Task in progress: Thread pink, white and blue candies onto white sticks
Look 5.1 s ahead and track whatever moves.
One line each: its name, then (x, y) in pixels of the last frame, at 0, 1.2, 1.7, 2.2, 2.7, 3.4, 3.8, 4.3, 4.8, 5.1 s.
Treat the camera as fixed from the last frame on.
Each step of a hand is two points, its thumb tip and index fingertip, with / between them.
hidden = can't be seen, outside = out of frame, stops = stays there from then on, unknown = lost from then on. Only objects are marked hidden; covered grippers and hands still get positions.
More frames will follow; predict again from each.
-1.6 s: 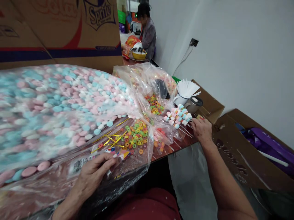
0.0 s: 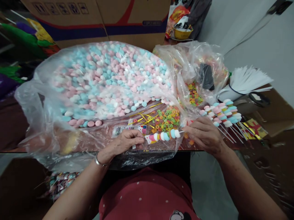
pastel candy skewer with white end candy: (164, 136) (157, 146) (158, 149) (158, 156) (155, 156) (153, 162) (151, 162) (150, 162) stops
clear printed candy wrapper: (143, 141) (142, 156) (146, 164) (148, 169) (146, 164) (146, 166) (146, 167) (148, 164) stops
left hand: (145, 140)/(142, 144) (155, 154)/(154, 152) (164, 159)/(162, 145) (152, 183)/(151, 168) (152, 174)/(153, 165) (156, 177)/(150, 168) (160, 179)/(156, 159) (155, 176)/(151, 166) (157, 176)/(151, 167) (155, 178)/(149, 170)
right hand: (188, 131)/(183, 130) (175, 137)/(170, 138) (173, 137)/(175, 143) (175, 140)/(178, 147) (173, 141)/(177, 147) (169, 148)/(176, 154) (166, 147)/(173, 153) (164, 147)/(171, 153) (163, 145)/(169, 150) (161, 146)/(167, 151)

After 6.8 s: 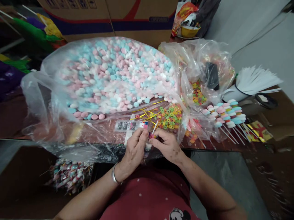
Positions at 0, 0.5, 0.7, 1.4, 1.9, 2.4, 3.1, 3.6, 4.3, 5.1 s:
pastel candy skewer with white end candy: (147, 149) (138, 160) (139, 165) (135, 172) (131, 165) (127, 158) (141, 158) (141, 153) (134, 159) hidden
clear printed candy wrapper: (147, 149) (138, 161) (139, 165) (135, 172) (153, 167) (127, 158) (141, 158) (141, 153) (134, 159) hidden
left hand: (147, 132)/(148, 139) (153, 144)/(150, 147) (149, 149)/(152, 151) (153, 158)/(147, 168) (147, 170)/(151, 174) (133, 145)/(131, 149) (150, 143)/(148, 145) (149, 138)/(146, 140) (148, 157)/(152, 155) (149, 125)/(152, 127)
right hand: (149, 140)/(151, 142) (149, 149)/(144, 141) (152, 149)/(148, 151) (154, 160)/(148, 155) (160, 162)/(161, 170) (162, 142)/(163, 148) (153, 144)/(150, 148) (152, 140)/(149, 144) (152, 157)/(152, 155) (155, 125)/(152, 124)

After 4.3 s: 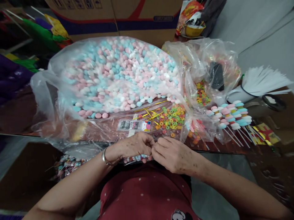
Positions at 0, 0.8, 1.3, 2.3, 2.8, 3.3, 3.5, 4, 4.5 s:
pastel candy skewer with white end candy: (136, 158) hidden hidden (151, 121) hidden hidden hidden hidden hidden
clear printed candy wrapper: (136, 158) hidden hidden (151, 121) hidden hidden hidden hidden hidden
clear printed candy wrapper: hidden hidden hidden hidden hidden (133, 124) (133, 124) (145, 125) (151, 127)
left hand: (150, 157)/(154, 155) (152, 125)/(155, 127) (152, 126)/(155, 125) (129, 122)/(144, 141) unknown
right hand: (155, 157)/(154, 154) (158, 125)/(155, 124) (158, 125)/(153, 122) (155, 128)/(152, 132) (142, 133)/(141, 137) (153, 128)/(151, 128) (154, 129)/(153, 128) (154, 125)/(151, 120) (158, 131)/(155, 133)

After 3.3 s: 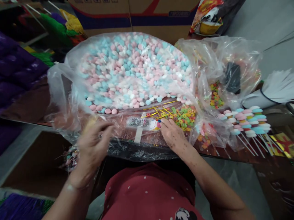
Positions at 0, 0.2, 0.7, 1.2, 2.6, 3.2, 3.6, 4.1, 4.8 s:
pastel candy skewer with blue end candy: hidden hidden hidden hidden hidden (256, 124) (187, 134) (182, 135) (179, 140)
clear printed candy wrapper: (143, 123) (143, 123) (155, 125) (163, 128) (167, 140) (164, 138) (157, 138) (156, 136) (157, 142)
left hand: (125, 126)/(125, 126) (151, 124)/(147, 124) (152, 121)/(149, 125) (162, 133)/(162, 133) (164, 140)/(162, 144) (160, 139)/(158, 142) (157, 139)/(153, 144) (158, 134)/(152, 141) (158, 140)/(152, 145)
right hand: (161, 128)/(159, 128) (162, 130)/(161, 128) (164, 125)/(160, 120) (169, 132)/(165, 134) (219, 135)/(217, 129) (262, 144)/(254, 141) (216, 142)/(209, 138) (210, 142)/(202, 140) (205, 142)/(200, 142)

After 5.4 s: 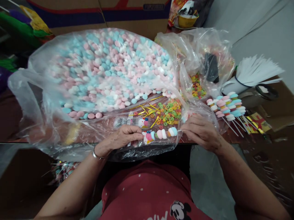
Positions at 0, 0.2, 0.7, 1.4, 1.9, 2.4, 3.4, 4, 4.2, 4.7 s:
pastel candy skewer with blue end candy: (161, 134) (160, 135) (157, 134) (161, 150) (157, 152) (152, 155) (153, 151) (153, 152) (154, 152) (148, 158)
clear printed candy wrapper: (142, 140) (142, 140) (142, 139) (144, 163) (142, 167) (145, 164) (146, 157) (146, 158) stops
left hand: (144, 137)/(139, 142) (143, 136)/(138, 141) (147, 143)/(141, 148) (164, 165)/(161, 155) (161, 170)/(154, 155) (161, 167)/(155, 154) (151, 170)/(148, 162) (151, 170)/(149, 161) (150, 171)/(150, 163) (159, 163)/(156, 157)
right hand: (183, 130)/(180, 132) (182, 130)/(178, 132) (179, 130)/(175, 132) (176, 137)/(179, 145) (174, 138)/(176, 144) (167, 142)/(170, 149) (168, 137)/(172, 143) (168, 137)/(170, 142) (171, 139)/(171, 141) (157, 148)/(160, 150)

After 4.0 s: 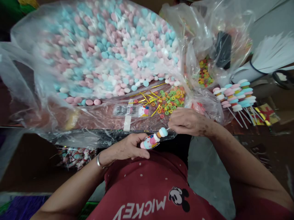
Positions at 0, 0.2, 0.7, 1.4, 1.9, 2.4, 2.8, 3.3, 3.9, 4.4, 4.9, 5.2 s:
pastel candy skewer with blue end candy: (153, 139) (155, 139) (149, 145) (145, 144) (147, 141) (141, 147) (138, 145) (136, 141) (134, 137) (149, 136) (147, 137) (146, 137)
clear printed candy wrapper: (147, 145) (146, 146) (148, 146) (145, 144) (147, 141) (141, 147) (138, 145) (136, 141) (134, 137) (149, 136) (147, 137) (146, 137)
gold twist tie: hidden hidden hidden hidden hidden hidden hidden hidden hidden (157, 120) (150, 119) (146, 118)
left hand: (152, 157)/(149, 148) (151, 157)/(150, 150) (160, 150)/(156, 145) (152, 123)/(152, 131) (152, 124)/(150, 127) (151, 130)/(154, 137) (153, 130)/(148, 140) (154, 142)/(153, 146) (141, 121)/(138, 126) (156, 122)/(154, 127) (154, 124)/(152, 128) (154, 122)/(149, 123)
right hand: (170, 126)/(172, 131) (173, 127)/(173, 130) (158, 136)/(161, 138) (151, 126)/(149, 113) (149, 125)/(153, 126) (153, 130)/(150, 133) (157, 131)/(151, 124) (157, 139)/(162, 146) (166, 107)/(163, 109) (158, 115)/(159, 116) (157, 121)/(154, 120) (157, 123)/(155, 128)

